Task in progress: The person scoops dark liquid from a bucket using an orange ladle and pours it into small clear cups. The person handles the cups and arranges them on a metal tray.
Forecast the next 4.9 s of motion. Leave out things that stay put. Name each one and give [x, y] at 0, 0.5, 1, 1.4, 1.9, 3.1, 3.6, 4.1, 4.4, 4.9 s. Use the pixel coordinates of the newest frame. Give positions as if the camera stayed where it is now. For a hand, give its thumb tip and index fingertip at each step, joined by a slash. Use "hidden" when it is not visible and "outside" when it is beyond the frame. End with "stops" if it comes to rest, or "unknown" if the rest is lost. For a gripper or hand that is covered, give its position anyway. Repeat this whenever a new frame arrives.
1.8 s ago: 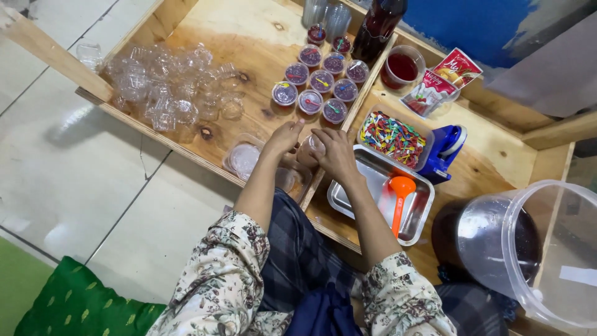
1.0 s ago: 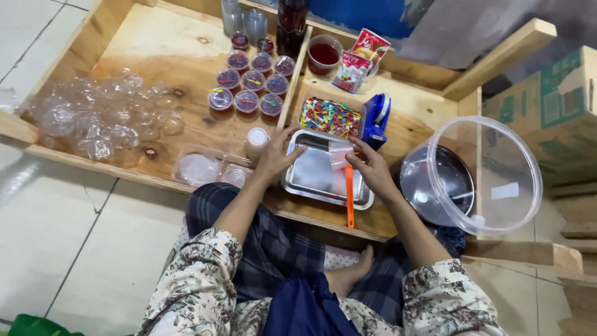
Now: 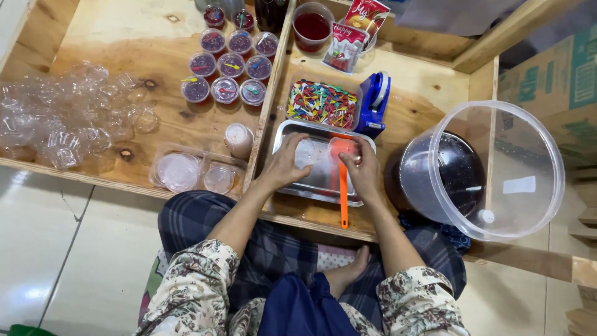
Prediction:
orange plastic ladle: [343, 179] [343, 179] [343, 179] [349, 171] [358, 160] [455, 160] [434, 168] [449, 188] [434, 159] [459, 181]
small clear plastic cup: [342, 151] [315, 151] [303, 151] [306, 152] [308, 156] [387, 180] [390, 183] [393, 182] [393, 183] [390, 178]
small clear plastic cup: [305, 152] [296, 140] [298, 140] [303, 149] stops
left hand: [311, 169]/[307, 136] [302, 154]/[299, 120] [303, 157]/[302, 124] [305, 163]/[305, 129] [307, 168]/[304, 130] [391, 197]/[388, 153] [396, 198]/[390, 154] [399, 199]/[393, 155] [398, 198]/[394, 155] [396, 195]/[390, 152]
right hand: [340, 153]/[354, 137] [309, 159]/[318, 149] [338, 180]/[350, 155] [357, 189]/[357, 183] [374, 185]/[373, 179] [468, 153]/[465, 151] [439, 166]/[438, 163] [458, 173]/[456, 174] [445, 157]/[442, 154] [465, 162]/[461, 165]

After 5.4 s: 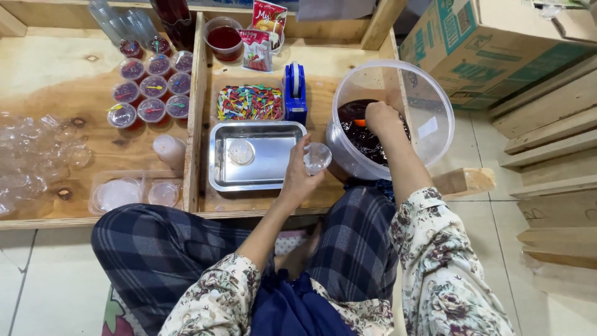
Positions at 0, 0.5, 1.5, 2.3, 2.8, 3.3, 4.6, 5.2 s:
orange plastic ladle: [360, 123] [362, 151] [355, 124] [360, 126] [361, 147] [370, 126] [369, 153] [378, 115]
right hand: [376, 118]/[374, 120] [369, 138]/[368, 141] [369, 117]/[367, 118] [371, 121]/[371, 122] [371, 141]/[369, 143] [382, 126]/[381, 125] [372, 149]/[372, 149] [379, 108]/[385, 108]

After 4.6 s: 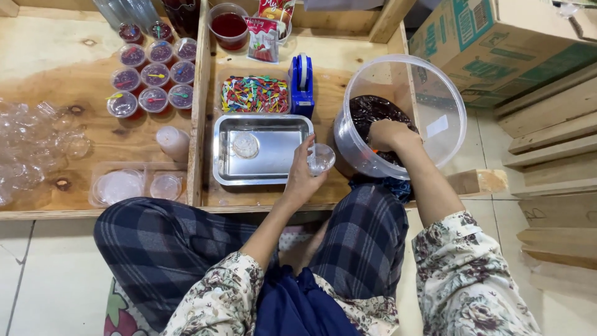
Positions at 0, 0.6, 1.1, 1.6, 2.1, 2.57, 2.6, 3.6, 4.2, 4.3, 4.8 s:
orange plastic ladle: [374, 149] [387, 111] [396, 119] [415, 123] [365, 143] [380, 147] [388, 145] [394, 137] [413, 134] [402, 137] [372, 150]
small clear plastic cup: [320, 159] [318, 157] [323, 154] [327, 142] [316, 143] [317, 142] [319, 142] [321, 148] [330, 142] stops
left hand: [328, 170]/[313, 132] [328, 170]/[311, 131] [332, 168]/[316, 128] [336, 159]/[317, 116] [328, 155]/[304, 111] [330, 155]/[303, 110] [330, 155]/[304, 110] [333, 161]/[309, 117] [339, 157]/[320, 111] [339, 155]/[319, 111] [338, 157]/[315, 110]
right hand: [377, 145]/[378, 145] [388, 103]/[394, 104] [450, 111]/[438, 118] [491, 124]/[475, 131] [409, 170]/[405, 164] [428, 185]/[420, 179] [438, 183]/[430, 177] [434, 134]/[429, 134] [483, 144]/[476, 141] [467, 150]/[462, 142] [411, 181]/[406, 181]

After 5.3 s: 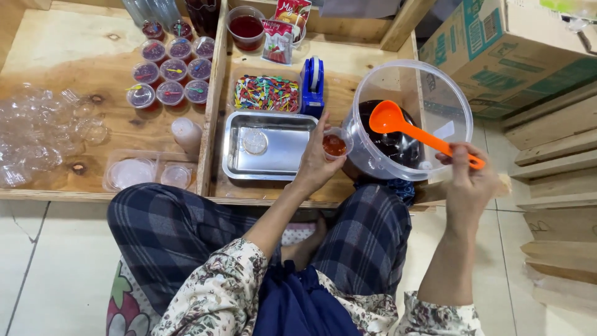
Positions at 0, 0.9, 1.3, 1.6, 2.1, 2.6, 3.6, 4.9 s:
orange plastic ladle: [417, 133] [416, 129] [421, 125] [379, 133] [322, 148] [306, 156] [305, 144] [310, 159]
small clear plastic cup: [335, 144] [334, 144] [338, 134] [323, 135] [289, 144] [284, 149] [288, 148] [289, 159]
left hand: [345, 159]/[327, 112] [342, 159]/[325, 114] [346, 151]/[329, 103] [332, 150]/[313, 105] [303, 155]/[279, 113] [296, 160]/[274, 121] [294, 161]/[280, 123] [195, 168]/[195, 161]
right hand: [459, 145]/[451, 147] [480, 137]/[470, 135] [494, 133]/[483, 131] [433, 143]/[425, 140] [355, 172]/[352, 169] [327, 191]/[325, 185] [309, 169]/[305, 162] [237, 180]/[231, 178]

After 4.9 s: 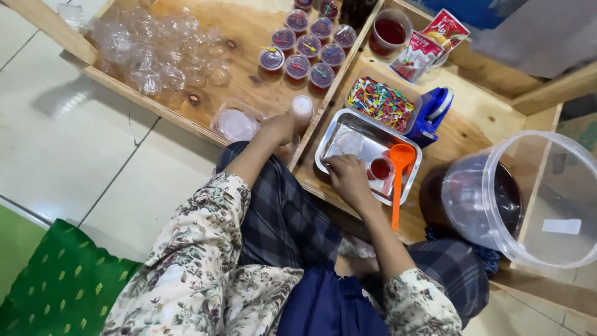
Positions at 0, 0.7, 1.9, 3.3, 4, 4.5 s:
clear round cup lid: hidden hidden hidden [386, 160] [381, 164] [372, 166]
left hand: [287, 137]/[288, 131] [276, 134]/[275, 132] [280, 133]/[279, 131] [386, 159]/[382, 162] [367, 164]/[373, 149] [366, 169]/[368, 150]
right hand: [328, 169]/[323, 163] [287, 159]/[285, 158] [289, 159]/[283, 155] [396, 167]/[399, 155] [391, 170]/[394, 159] [381, 171]/[385, 159]

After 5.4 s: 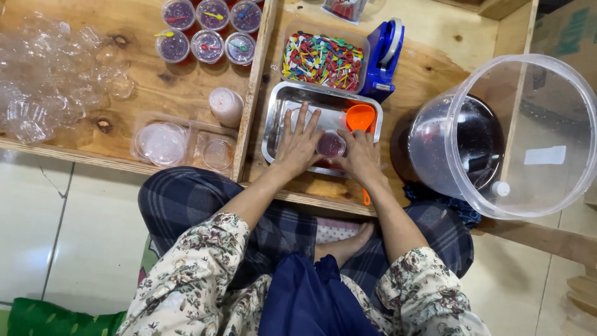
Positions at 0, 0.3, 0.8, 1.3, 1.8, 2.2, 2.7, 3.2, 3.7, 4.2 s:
left hand: [321, 156]/[321, 131] [321, 155]/[324, 130] [321, 157]/[322, 134] [321, 155]/[325, 133] [318, 147]/[325, 132] [316, 153]/[315, 139] [315, 146]/[314, 140] [317, 150]/[322, 130] [318, 151]/[327, 130] [319, 160]/[321, 134]

